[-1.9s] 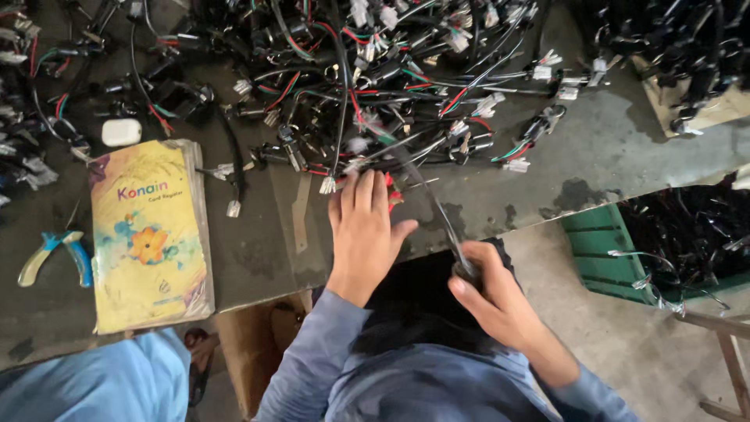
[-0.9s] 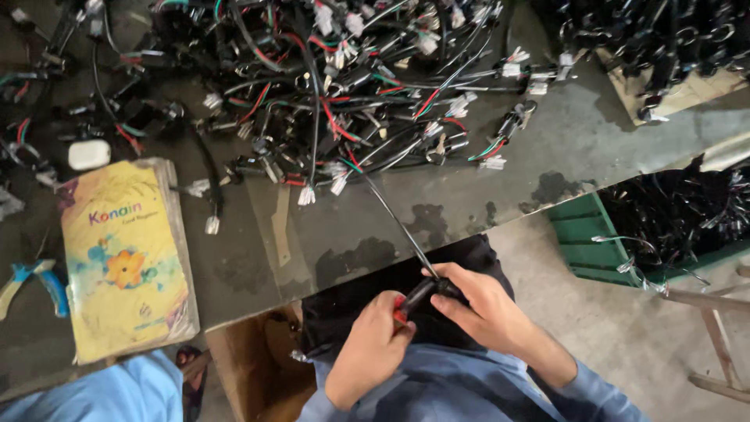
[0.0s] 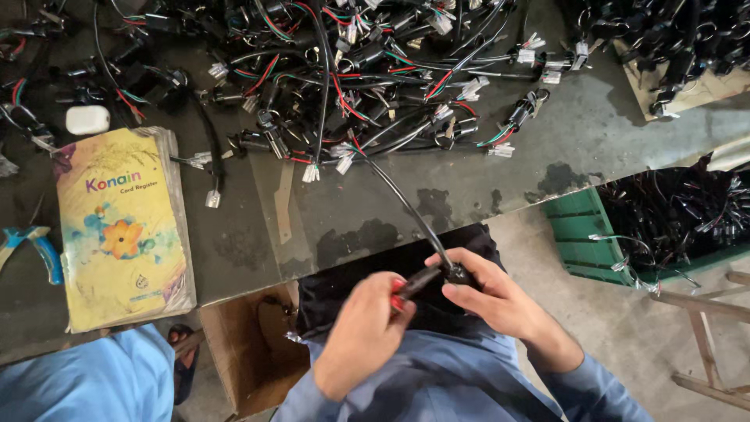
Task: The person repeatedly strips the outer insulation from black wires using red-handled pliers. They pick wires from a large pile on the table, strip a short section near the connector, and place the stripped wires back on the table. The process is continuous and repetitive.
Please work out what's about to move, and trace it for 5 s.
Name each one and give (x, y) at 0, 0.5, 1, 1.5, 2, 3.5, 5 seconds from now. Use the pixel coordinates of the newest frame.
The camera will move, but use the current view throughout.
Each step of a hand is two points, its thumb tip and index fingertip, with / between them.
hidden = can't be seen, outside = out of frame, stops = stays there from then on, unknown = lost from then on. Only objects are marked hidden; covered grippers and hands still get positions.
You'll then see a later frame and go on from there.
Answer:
red-handled pliers: (405, 291) (318, 214) (318, 214) (318, 214) (318, 214) (318, 214) (461, 353)
black cable with ignition switch and white connector: (412, 213) (391, 226) (394, 233) (326, 276) (318, 283) (319, 256) (391, 193)
left hand: (407, 300)/(397, 280) (429, 292)/(425, 281) (427, 295)/(422, 269) (319, 278)/(354, 295) (319, 285)/(353, 297) (321, 265)/(351, 274) (415, 319)/(406, 298)
right hand: (445, 289)/(432, 267) (429, 305)/(434, 279) (430, 315)/(435, 299) (425, 339)/(428, 306) (425, 342)/(427, 318) (405, 326)/(406, 291) (415, 278)/(415, 253)

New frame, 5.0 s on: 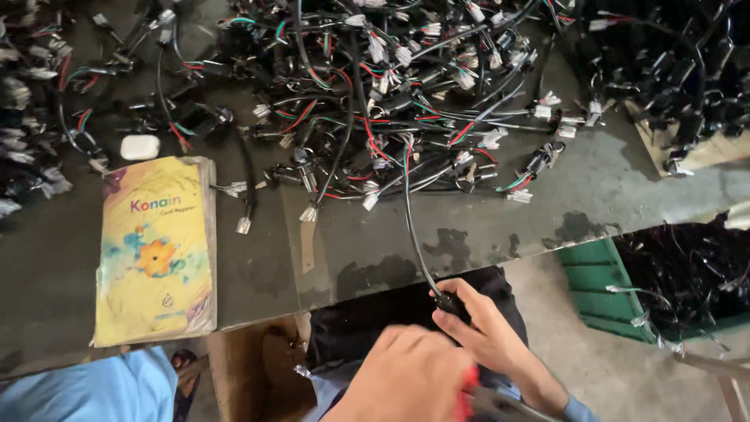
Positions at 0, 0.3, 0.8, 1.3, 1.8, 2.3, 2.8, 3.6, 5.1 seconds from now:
red-handled pliers: (478, 399) (515, 409) (488, 400) (428, 346) (416, 338) (414, 335) (418, 337) (424, 337) (372, 219)
black cable with ignition switch and white connector: (414, 234) (410, 246) (433, 242) (392, 271) (393, 259) (391, 256) (399, 251) (394, 257) hidden
left hand: (432, 360)/(423, 338) (453, 384)/(444, 359) (448, 395)/(441, 371) (431, 348)/(427, 319) (416, 356)/(406, 335) (417, 347)/(406, 334) (421, 357)/(412, 341) (439, 340)/(429, 324) (380, 289)/(388, 268)
right hand: (433, 317)/(434, 293) (430, 324)/(430, 304) (452, 322)/(453, 303) (446, 357)/(429, 323) (435, 327)/(430, 305) (432, 326)/(426, 305) (437, 323)/(434, 295) (435, 333)/(446, 319) (452, 311)/(463, 282)

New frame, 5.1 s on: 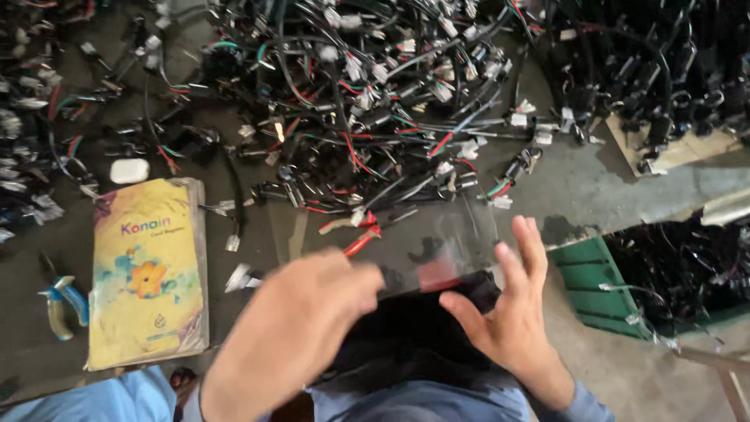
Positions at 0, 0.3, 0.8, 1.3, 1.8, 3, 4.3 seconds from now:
black cable with ignition switch and white connector: (369, 279) (373, 288) (440, 321) (459, 314) (350, 302) (365, 281) (409, 245)
left hand: (361, 289)/(368, 269) (349, 289)/(328, 265) (427, 341)/(429, 343) (436, 348)/(429, 333) (346, 318)/(370, 330) (407, 336)/(401, 316) (382, 261)/(360, 226)
right hand: (437, 313)/(446, 283) (411, 357)/(400, 325) (471, 304)/(445, 299) (490, 279)/(464, 291) (392, 374)/(391, 359) (417, 340)/(414, 321) (438, 329)/(433, 305)

